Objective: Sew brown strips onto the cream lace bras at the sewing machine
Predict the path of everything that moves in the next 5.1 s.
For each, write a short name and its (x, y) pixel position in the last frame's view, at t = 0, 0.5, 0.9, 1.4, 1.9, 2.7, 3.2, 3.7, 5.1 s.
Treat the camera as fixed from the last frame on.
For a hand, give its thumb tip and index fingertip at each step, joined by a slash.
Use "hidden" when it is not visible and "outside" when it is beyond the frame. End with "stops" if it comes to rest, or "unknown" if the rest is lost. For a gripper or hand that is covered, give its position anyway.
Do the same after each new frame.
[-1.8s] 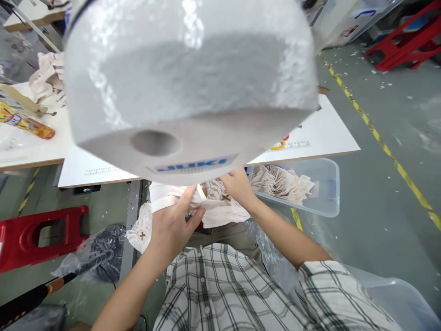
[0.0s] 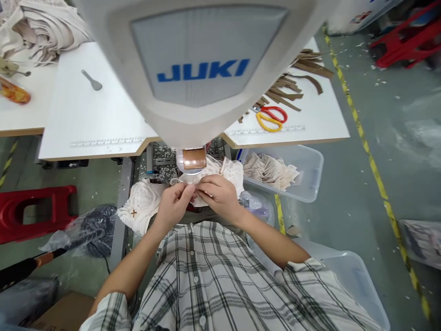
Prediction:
red and yellow scissors: (269, 117) (262, 116) (233, 208) (217, 204) (205, 203) (250, 132) (268, 105) stops
cream lace bra with brown straps: (210, 182) (211, 183) (199, 190) (195, 191) (195, 187) (201, 188) (203, 188) (188, 187) (196, 174)
left hand: (192, 186)/(193, 198) (191, 184)/(190, 196) (184, 183)/(186, 194) (183, 187)/(184, 196) (181, 185)/(181, 197) (178, 183)/(179, 195) (188, 199)/(190, 185) (208, 244)/(188, 183) (193, 185)/(185, 159)
right hand: (196, 191)/(192, 191) (266, 115)/(271, 112) (240, 212)/(235, 197) (221, 208)/(216, 197) (207, 210)/(203, 194) (245, 150)/(249, 133) (211, 172)/(214, 175) (201, 167)/(203, 171) (195, 133)/(196, 137)

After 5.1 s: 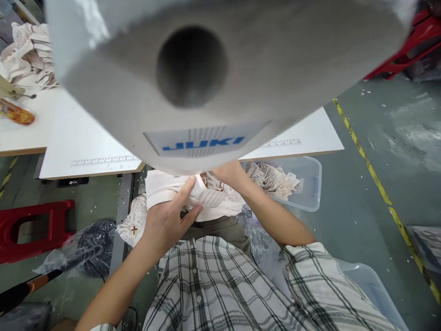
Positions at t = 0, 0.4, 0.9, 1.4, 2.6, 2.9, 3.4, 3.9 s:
cream lace bra with brown straps: (200, 195) (202, 195) (204, 195) (206, 192) (231, 215) (222, 214) (224, 217) (246, 204)
left hand: (197, 206)/(188, 179) (199, 208)/(191, 180) (196, 206)/(189, 180) (198, 206)/(178, 175) (222, 229)/(231, 218) (212, 230)/(219, 239) (223, 246)/(209, 213) unknown
right hand: (197, 154)/(198, 158) (210, 153)/(206, 151) (213, 161)/(208, 162) (215, 166)/(210, 167) (232, 228)/(238, 234) (231, 226)/(230, 230) (228, 208)/(219, 214) (388, 197)/(353, 192)

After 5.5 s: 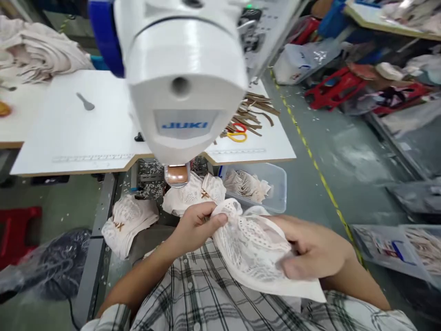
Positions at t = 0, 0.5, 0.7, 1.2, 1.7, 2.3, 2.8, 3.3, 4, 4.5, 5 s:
cream lace bra with brown straps: (255, 250) (212, 215) (212, 208) (209, 204) (197, 213) (207, 209) (208, 200) (204, 199) (201, 210) (203, 212) (203, 204)
left hand: (220, 215)/(217, 224) (196, 218)/(193, 226) (173, 210)/(171, 214) (171, 196)/(174, 195) (192, 209)/(191, 212) (187, 211)/(187, 209) (189, 214)/(188, 212) (186, 199)/(187, 202) (186, 205)/(189, 202) (187, 201)/(190, 199) (180, 190)/(181, 184)
right hand: (273, 262)/(248, 245) (243, 182)/(238, 186) (274, 170)/(271, 174) (258, 168)/(254, 172) (194, 212)/(199, 217) (197, 219)/(194, 218) (197, 221)/(193, 223) (192, 210)/(188, 215) (195, 194)/(195, 201) (195, 202)/(193, 206) (188, 183)/(192, 188)

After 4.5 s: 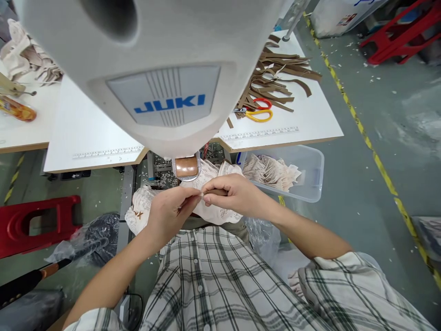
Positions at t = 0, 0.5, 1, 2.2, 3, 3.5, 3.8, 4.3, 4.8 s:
cream lace bra with brown straps: (215, 208) (215, 199) (208, 195) (209, 183) (212, 182) (208, 184) (204, 191) (175, 223) (180, 219)
left hand: (197, 196)/(200, 193) (188, 184)/(189, 177) (176, 182)/(186, 173) (182, 174)/(186, 168) (180, 173)/(184, 169) (173, 175)/(171, 166) (183, 194)/(185, 189) (145, 207)/(152, 208) (168, 194)/(173, 199)
right hand: (206, 197)/(204, 201) (197, 176)/(201, 181) (192, 169)/(192, 168) (197, 157)/(190, 157) (196, 155)/(185, 146) (197, 158)/(192, 143) (207, 181)/(212, 189) (159, 198)/(156, 195) (176, 204)/(176, 205)

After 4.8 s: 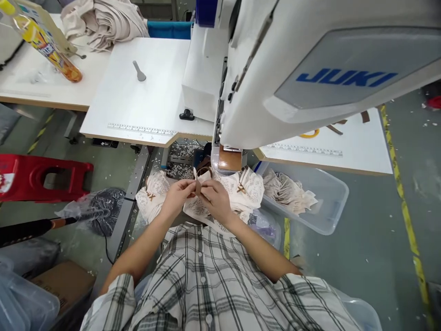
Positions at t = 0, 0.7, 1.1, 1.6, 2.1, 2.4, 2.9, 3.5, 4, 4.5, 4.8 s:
red and yellow scissors: (309, 133) (309, 133) (309, 133) (309, 133) (309, 133) (306, 115) (302, 177) (237, 208) (228, 205) (262, 190) (297, 132)
cream lace bra with brown straps: (201, 208) (203, 206) (205, 204) (208, 203) (215, 205) (231, 207) (237, 210) (220, 210) (215, 209) (222, 206) (228, 207)
left hand: (196, 181)/(197, 187) (187, 179)/(189, 185) (198, 180)/(199, 185) (203, 180)/(204, 185) (204, 179)/(203, 188) (209, 180)/(203, 190) (214, 180)/(211, 186) (209, 181)/(208, 191) (208, 180)/(207, 188) (199, 177)/(200, 176) (199, 174)/(203, 172)
right hand: (200, 192)/(199, 194) (207, 192)/(210, 199) (202, 185)/(200, 178) (207, 184)/(202, 175) (210, 185)/(205, 183) (309, 115)/(304, 109) (292, 182)/(295, 166) (236, 211)/(235, 198) (226, 209)/(224, 193) (259, 190)/(260, 181) (289, 145)/(290, 136)

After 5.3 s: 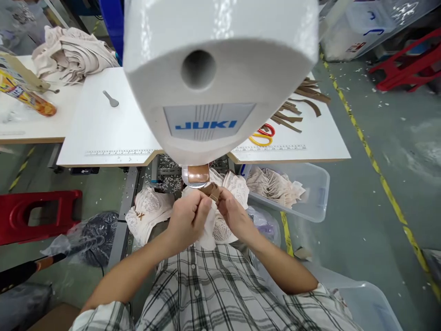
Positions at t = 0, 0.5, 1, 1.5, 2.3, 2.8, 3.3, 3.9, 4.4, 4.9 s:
cream lace bra with brown straps: (214, 223) (217, 220) (219, 193) (218, 189) (222, 191) (223, 190) (225, 191) (219, 212) (208, 216) (217, 207)
left hand: (209, 199)/(207, 211) (207, 196)/(207, 209) (194, 182)/(197, 173) (192, 178)/(194, 171) (192, 182)/(194, 175) (192, 183)/(194, 177) (189, 182)/(192, 178) (187, 194)/(190, 192) (169, 214)/(170, 216) unknown
right hand: (223, 195)/(205, 197) (221, 187)/(209, 193) (205, 153)/(205, 153) (203, 151)/(208, 154) (206, 149)/(203, 149) (211, 153)/(207, 144) (213, 154)/(211, 148) (219, 178)/(217, 185) (238, 211)/(243, 205) (226, 225)/(227, 223)

